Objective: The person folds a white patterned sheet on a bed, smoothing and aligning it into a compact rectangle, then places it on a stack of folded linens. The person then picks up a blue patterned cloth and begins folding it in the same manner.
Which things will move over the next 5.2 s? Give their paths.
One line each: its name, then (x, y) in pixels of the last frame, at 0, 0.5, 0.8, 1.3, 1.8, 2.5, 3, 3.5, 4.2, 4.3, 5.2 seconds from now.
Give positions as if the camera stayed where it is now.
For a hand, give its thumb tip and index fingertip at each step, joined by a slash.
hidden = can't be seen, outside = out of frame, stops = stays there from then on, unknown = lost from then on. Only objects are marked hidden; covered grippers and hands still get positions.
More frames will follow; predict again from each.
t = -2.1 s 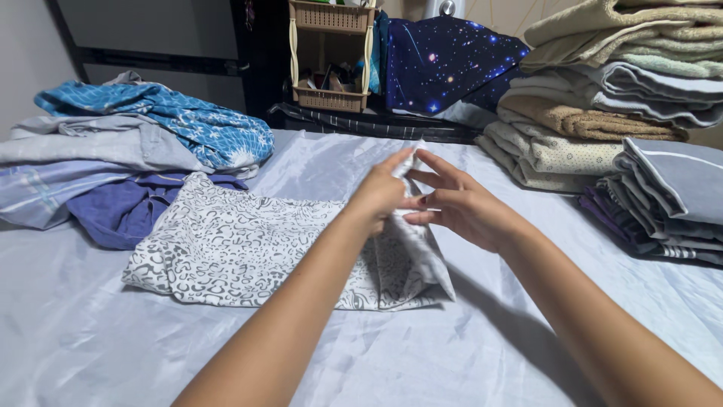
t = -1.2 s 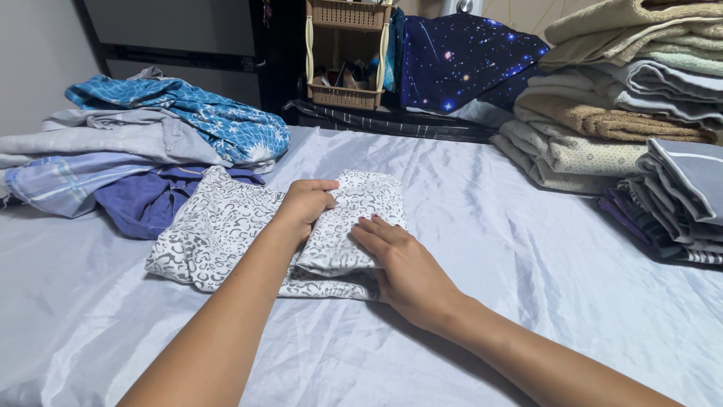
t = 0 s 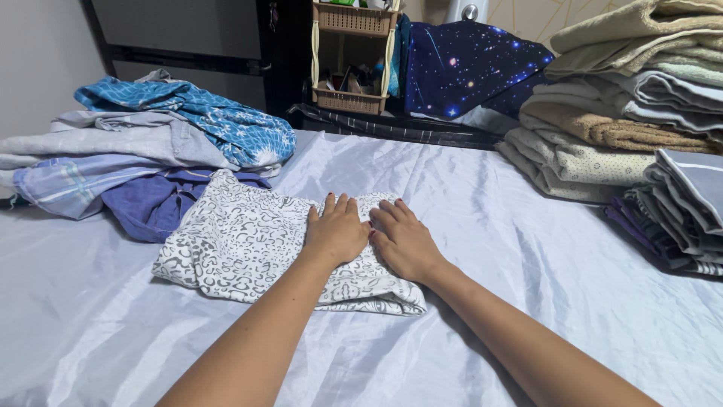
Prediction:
white leopard-patterned sheet: (288, 246) (287, 249) (290, 246) (362, 238) (378, 249) (378, 256) (392, 251) (402, 285) (393, 236) (392, 236) (397, 243)
left hand: (366, 227)/(350, 201) (370, 222)/(350, 196) (391, 184)/(375, 195) (409, 186)/(418, 187) (363, 192)/(376, 206) (362, 226)/(325, 207) (355, 229)/(342, 195) (363, 233)/(411, 215) (330, 195)/(320, 182) (329, 199)/(323, 186) (351, 192)/(349, 163)
right hand: (377, 236)/(374, 213) (386, 234)/(392, 200) (400, 190)/(388, 168) (438, 179)/(437, 169) (400, 208)/(413, 182) (396, 234)/(427, 200) (439, 212)/(451, 183) (430, 217)/(433, 226) (446, 198)/(435, 212) (446, 199)/(435, 210) (445, 206)/(442, 186)

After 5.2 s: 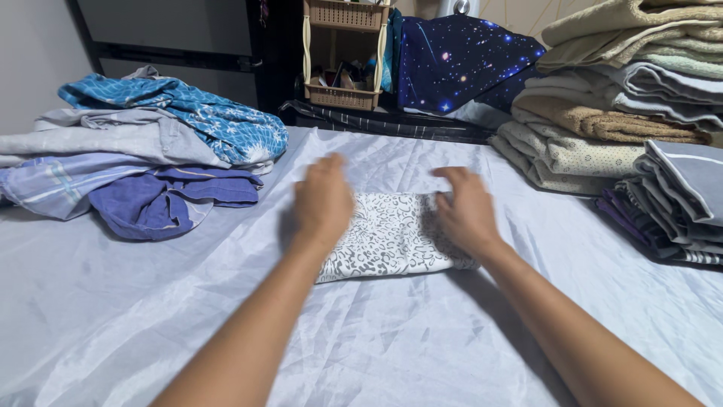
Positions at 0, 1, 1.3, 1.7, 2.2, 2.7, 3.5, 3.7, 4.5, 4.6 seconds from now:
white leopard-patterned sheet: (391, 234) (395, 231) (396, 234) (398, 236) (399, 232) (518, 112) outside outside outside outside
left hand: (343, 183)/(341, 153) (337, 196)/(318, 185) (338, 196)/(318, 185) (336, 196)/(316, 183) (339, 196)/(338, 190) (357, 167)/(358, 162) (651, 140)/(640, 136) (631, 170)/(626, 167) (371, 185)/(370, 179) (331, 195)/(328, 185)
right hand: (439, 196)/(436, 176) (429, 203)/(441, 191) (429, 204)/(433, 202) (429, 204)/(433, 202) (441, 198)/(434, 201) (466, 176)/(457, 171) outside (682, 171)/(696, 154) (519, 167)/(511, 121) (464, 188)/(456, 149)

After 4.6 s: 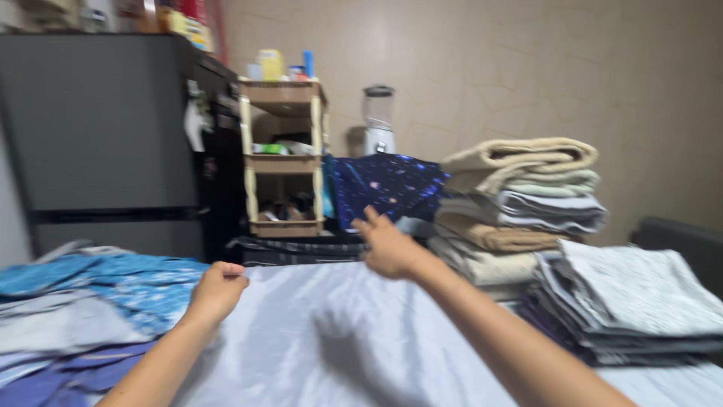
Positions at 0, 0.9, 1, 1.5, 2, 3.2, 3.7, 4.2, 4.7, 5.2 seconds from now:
blue patterned cloth: (119, 287) (100, 226) (80, 205) (373, 351) (298, 300) (220, 303) (241, 315) (240, 316) (228, 316) (244, 308)
left hand: (241, 282)/(237, 271) (78, 199)/(59, 202) (84, 143)/(85, 135) (316, 295)/(303, 245) (149, 240)/(131, 239) (311, 266)/(321, 240) (276, 263)/(270, 256) (270, 272)/(262, 247) (192, 246)/(199, 230) (230, 251)/(234, 239)
right hand: (367, 254)/(355, 218) (273, 283)/(263, 279) (277, 273)/(267, 270) (346, 212)/(333, 208) (360, 221)/(349, 220) (318, 250)/(328, 247) (317, 247)/(314, 254) (322, 263)/(320, 256) (341, 245)/(336, 240) (352, 219)/(336, 230)

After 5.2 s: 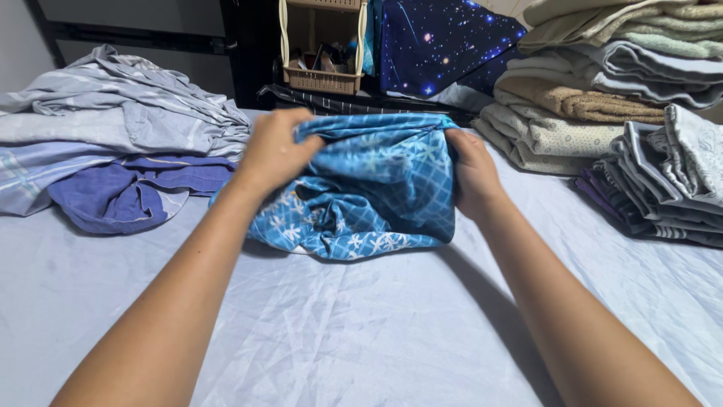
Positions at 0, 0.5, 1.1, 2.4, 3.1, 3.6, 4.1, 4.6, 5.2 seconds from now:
blue patterned cloth: (350, 187) (335, 207) (363, 157) (348, 174) (366, 203) (355, 184) (369, 189) (373, 186) (377, 183)
left hand: (320, 142)/(324, 131) (291, 192)/(291, 186) (304, 157)/(295, 139) (275, 126)/(268, 120) (368, 206)/(366, 185) (281, 178)/(267, 133) (307, 146)/(299, 82) (278, 152)/(314, 101) (288, 165)/(284, 120)
right hand: (445, 128)/(425, 138) (400, 213)/(394, 200) (421, 186)/(415, 166) (462, 157)/(452, 173) (464, 133)/(431, 133) (446, 169)/(449, 154) (422, 183)/(429, 133) (446, 139)/(421, 143) (475, 153)/(449, 128)

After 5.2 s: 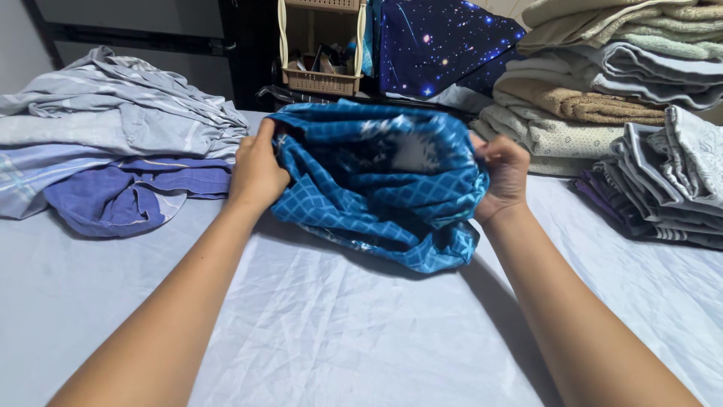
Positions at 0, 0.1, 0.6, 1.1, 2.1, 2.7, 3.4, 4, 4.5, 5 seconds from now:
blue patterned cloth: (375, 184) (371, 187) (358, 198) (358, 205) (341, 216) (342, 183) (342, 185) (352, 177) (352, 180) (360, 178)
left hand: (285, 167)/(281, 121) (295, 156)/(289, 127) (265, 135)/(264, 127) (373, 169)/(369, 173) (352, 120)/(352, 117) (294, 102)/(295, 117) (351, 225)/(353, 201) (387, 166)/(357, 161) (380, 192)/(375, 180) (386, 179)/(367, 167)
right hand: (475, 154)/(448, 128) (449, 155)/(426, 141) (449, 140)/(425, 146) (430, 131)/(396, 141) (385, 190)/(365, 191) (419, 154)/(401, 153) (391, 160)/(390, 128) (435, 144)/(411, 137) (448, 136)/(401, 144) (421, 156)/(401, 153)

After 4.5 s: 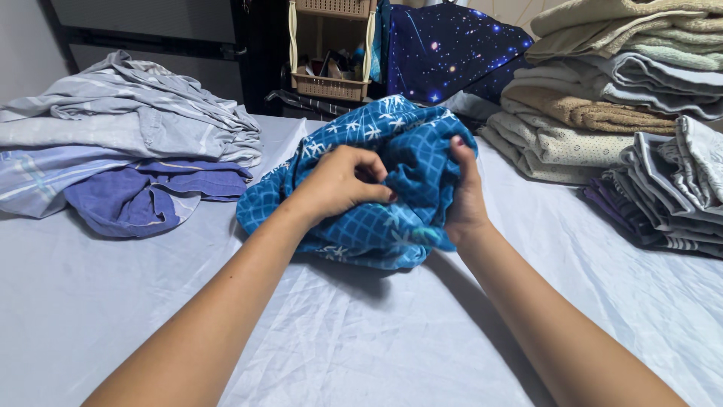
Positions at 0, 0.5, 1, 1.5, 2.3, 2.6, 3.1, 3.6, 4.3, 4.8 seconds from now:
blue patterned cloth: (361, 187) (369, 184) (366, 194) (371, 189) (374, 204) stops
left hand: (389, 198)/(385, 187) (396, 186)/(377, 174) (385, 174)/(385, 167) (373, 218)/(372, 189) (370, 186)/(366, 180) (368, 172)/(377, 152) (375, 150)/(375, 148) (378, 154)/(392, 158) (387, 165)/(395, 178) (375, 181)/(382, 183)
right hand: (458, 145)/(411, 152) (430, 163)/(410, 160) (393, 196)/(391, 165) (433, 153)/(407, 160) (414, 163)/(396, 169) (412, 169)/(394, 171) (419, 155)/(392, 162) (431, 147)/(398, 153) (422, 163)/(404, 160) (434, 153)/(398, 157)

